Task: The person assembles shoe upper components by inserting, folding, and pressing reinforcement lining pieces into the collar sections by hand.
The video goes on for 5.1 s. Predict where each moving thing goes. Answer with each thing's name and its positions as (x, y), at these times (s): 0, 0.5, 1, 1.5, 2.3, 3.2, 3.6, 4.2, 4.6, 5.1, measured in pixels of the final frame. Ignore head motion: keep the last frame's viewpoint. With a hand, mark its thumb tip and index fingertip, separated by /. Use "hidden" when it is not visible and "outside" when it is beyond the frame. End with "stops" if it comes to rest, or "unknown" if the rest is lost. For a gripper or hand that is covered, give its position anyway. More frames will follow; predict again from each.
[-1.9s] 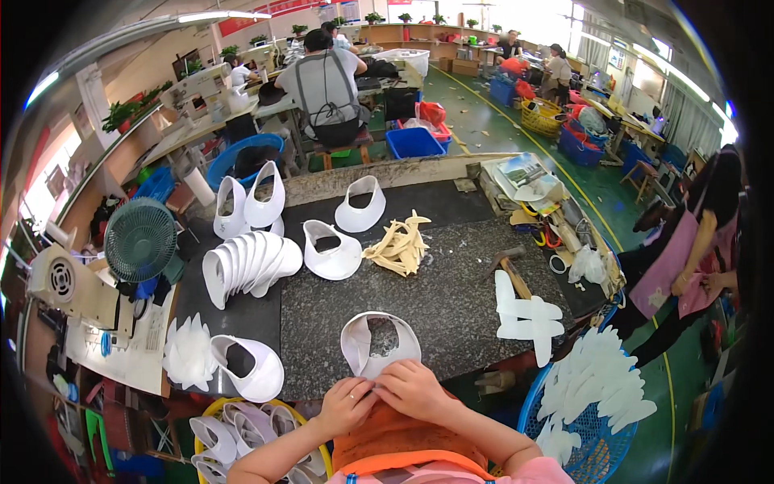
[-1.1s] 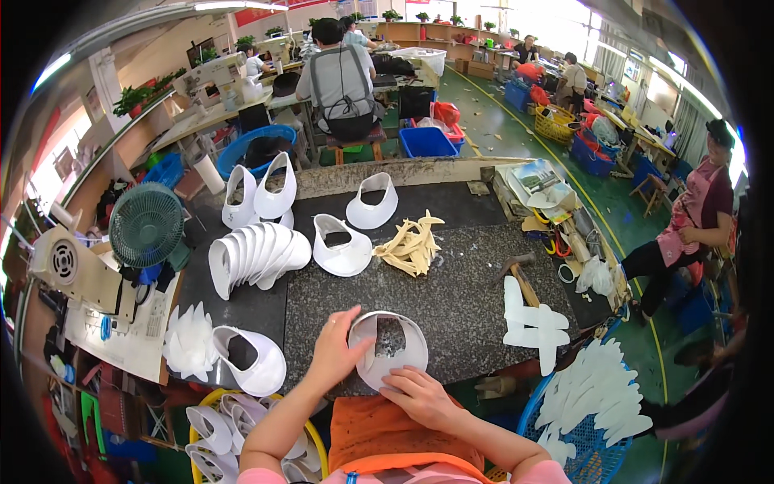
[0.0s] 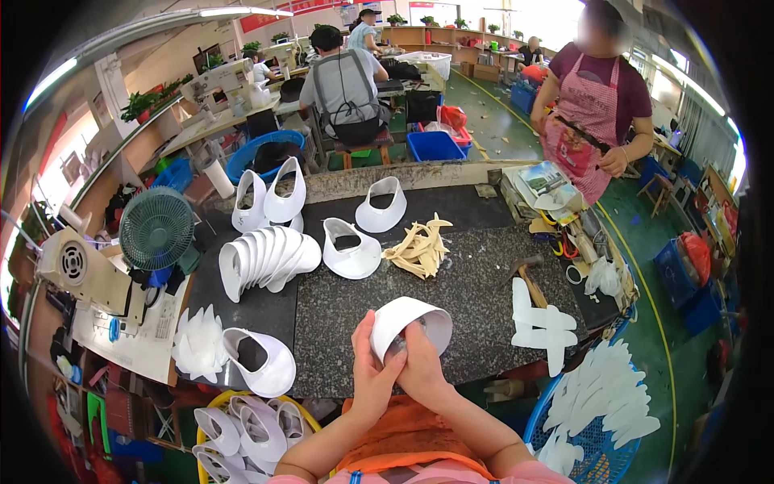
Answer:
white shoe upper with glitter bow: (411, 325) (424, 334) (421, 335) (418, 338) (415, 324) (404, 329) (401, 316) (385, 307) (367, 317) (370, 325)
left hand: (403, 354)/(372, 313) (392, 353)/(376, 328) (377, 363)/(372, 330) (393, 377)/(418, 350) (382, 361)/(400, 326) (385, 356)/(394, 337) (378, 337)/(377, 335) (369, 347)/(370, 338) (363, 355)/(361, 352) (361, 357)/(360, 356)
right hand: (386, 350)/(395, 324) (392, 354)/(395, 334) (391, 358)/(388, 349) (378, 362)/(376, 349) (379, 355)/(376, 343) (433, 336)/(437, 332) (398, 248)/(404, 243) (384, 364)/(382, 354) (378, 370)/(375, 356) (383, 373)/(380, 360)

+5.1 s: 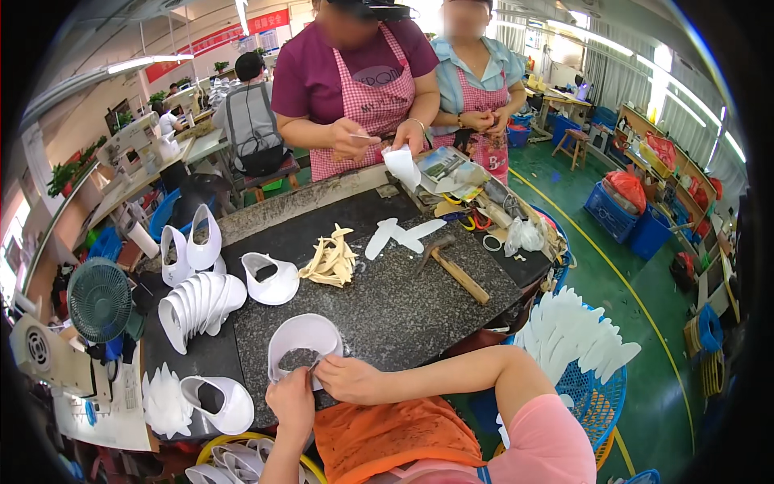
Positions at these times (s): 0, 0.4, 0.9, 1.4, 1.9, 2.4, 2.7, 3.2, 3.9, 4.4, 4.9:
white shoe upper with glitter bow: (306, 344) (309, 339) (312, 328) (312, 339) (315, 336) (322, 345) (326, 352) (342, 349) (355, 366) (360, 370) (338, 370)
left hand: (307, 376)/(306, 375) (306, 375)/(306, 372) (311, 369)/(310, 365) (311, 378)/(311, 373) (314, 375)/(313, 369) (318, 390)/(314, 379) (326, 405)/(322, 385) (329, 411)/(325, 388) (335, 410)/(333, 396) (332, 413)/(333, 404) (321, 414)/(322, 399)
right hand: (333, 385)/(326, 374) (334, 382)/(326, 371) (340, 379)/(338, 371) (345, 380)/(326, 370) (344, 378)/(328, 367) (348, 383)/(333, 372) (360, 386)/(341, 375) (354, 382)/(345, 376) (362, 387)/(353, 378) (371, 395)/(363, 387) (350, 397)/(336, 387)

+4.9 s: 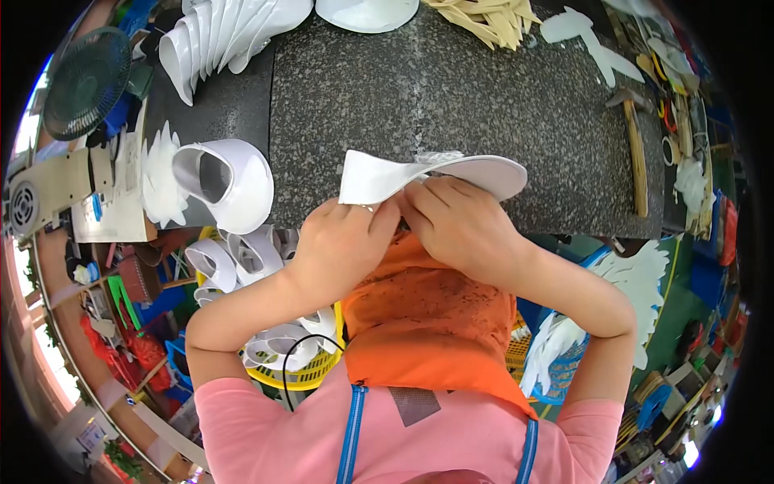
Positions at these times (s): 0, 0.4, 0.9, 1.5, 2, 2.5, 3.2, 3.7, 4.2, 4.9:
white shoe upper with glitter bow: (429, 173) (428, 138) (419, 129) (412, 146) (449, 150) (452, 140) (452, 141) (447, 144) (430, 167) (429, 166)
left hand: (375, 229)/(385, 207) (369, 216)/(387, 197) (362, 196)/(367, 197) (349, 210)/(368, 192) (381, 210)/(400, 177) (393, 207)/(409, 173) (402, 191)/(415, 163) (404, 197)/(415, 165) (375, 200)/(390, 172) (374, 214)/(391, 191)
right hand: (428, 223)/(415, 199) (425, 203)/(419, 195) (393, 197)/(392, 187) (392, 216)/(391, 205) (456, 230)/(444, 205) (446, 208)/(451, 182) (443, 197)/(442, 192) (444, 181)/(443, 182) (422, 209)/(421, 186) (433, 229)/(427, 207)

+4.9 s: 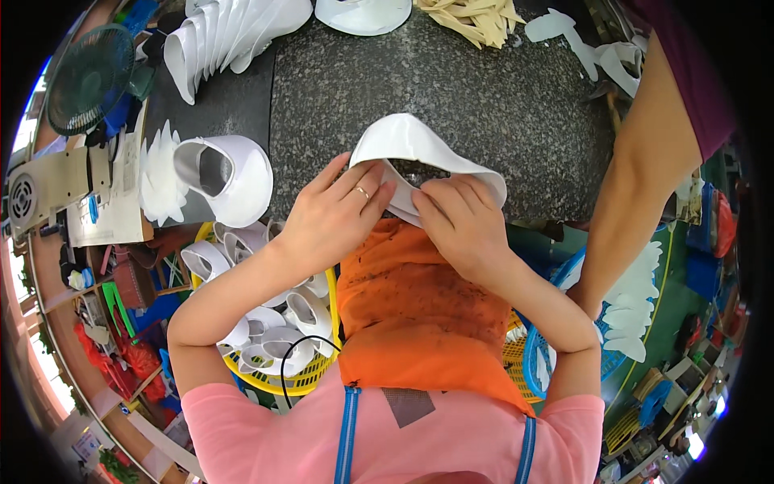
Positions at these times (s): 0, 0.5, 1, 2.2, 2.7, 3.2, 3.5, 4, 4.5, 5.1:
white shoe upper with glitter bow: (423, 157) (433, 162) (443, 162) (452, 206) (434, 208) (424, 172) (438, 136) (452, 164) (444, 138) (423, 128)
left hand: (370, 205)/(387, 181) (389, 209)/(401, 192) (386, 204)/(409, 191) (396, 223)/(416, 201) (402, 193)/(414, 162) (378, 155)/(356, 139) (449, 216)/(438, 210) (463, 248)/(458, 243) (453, 214)/(443, 217) (443, 207)/(444, 186)
right hand: (429, 218)/(422, 196) (432, 229)/(425, 208) (447, 229)/(439, 203) (484, 168)/(476, 163) (456, 189)/(452, 184) (471, 144)/(444, 158) (479, 136)/(454, 137) (465, 135)/(454, 166) (446, 169)/(444, 158) (480, 139)/(455, 151)

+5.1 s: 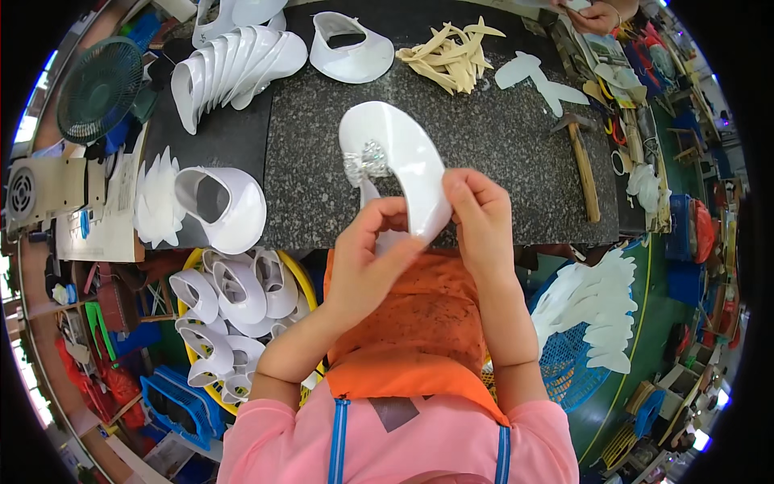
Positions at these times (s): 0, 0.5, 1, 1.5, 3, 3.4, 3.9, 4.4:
white shoe upper with glitter bow: (394, 167) (436, 110) (379, 168) (377, 162) (408, 169) (407, 188) (435, 188) (405, 186)
left hand: (412, 234)/(413, 217) (393, 238)/(402, 221) (388, 213)/(391, 196) (389, 206)/(389, 191) (427, 235)/(423, 216) (448, 247)/(441, 236) (388, 237)/(400, 202) (359, 207)/(375, 195)
right hand: (442, 174)/(422, 187) (404, 190)/(412, 181) (417, 207)/(417, 204) (408, 212)/(405, 202) (452, 166)/(434, 191) (478, 174)/(445, 207) (497, 152)/(491, 201) (451, 220)/(459, 202)

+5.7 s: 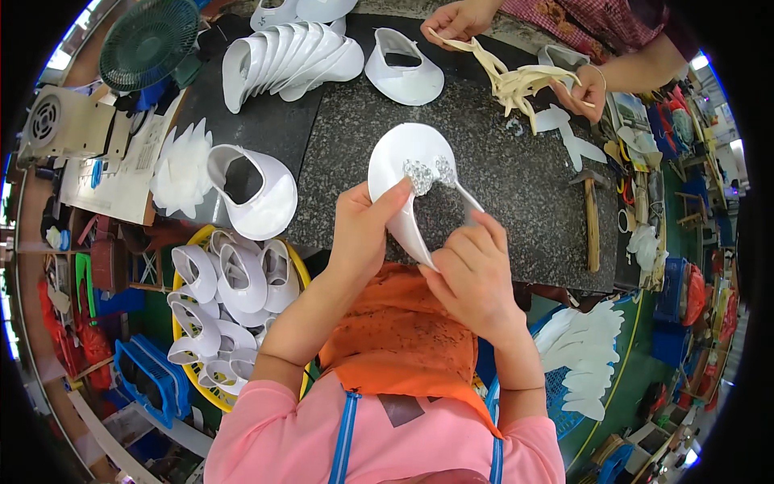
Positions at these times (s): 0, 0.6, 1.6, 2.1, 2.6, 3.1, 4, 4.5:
white shoe upper with glitter bow: (418, 188) (192, 67) (233, 66) stops
beige reinforcement strip: hidden hidden hidden hidden (515, 110) (506, 117) (519, 104) (457, 198)
left hand: (406, 187)/(416, 191) (245, 83)/(236, 87) (475, 131)/(493, 123) (513, 122)/(522, 113) (508, 114)/(506, 108) (506, 101)/(495, 97) (487, 138)/(487, 124) (454, 207)/(446, 193)
right hand: (428, 268)/(436, 263) (461, 231)/(467, 212) (523, 125)/(521, 118) (531, 133)/(526, 118) (526, 122)/(521, 110) (515, 112)/(509, 106) (514, 123)/(513, 118) (460, 203)/(453, 190)

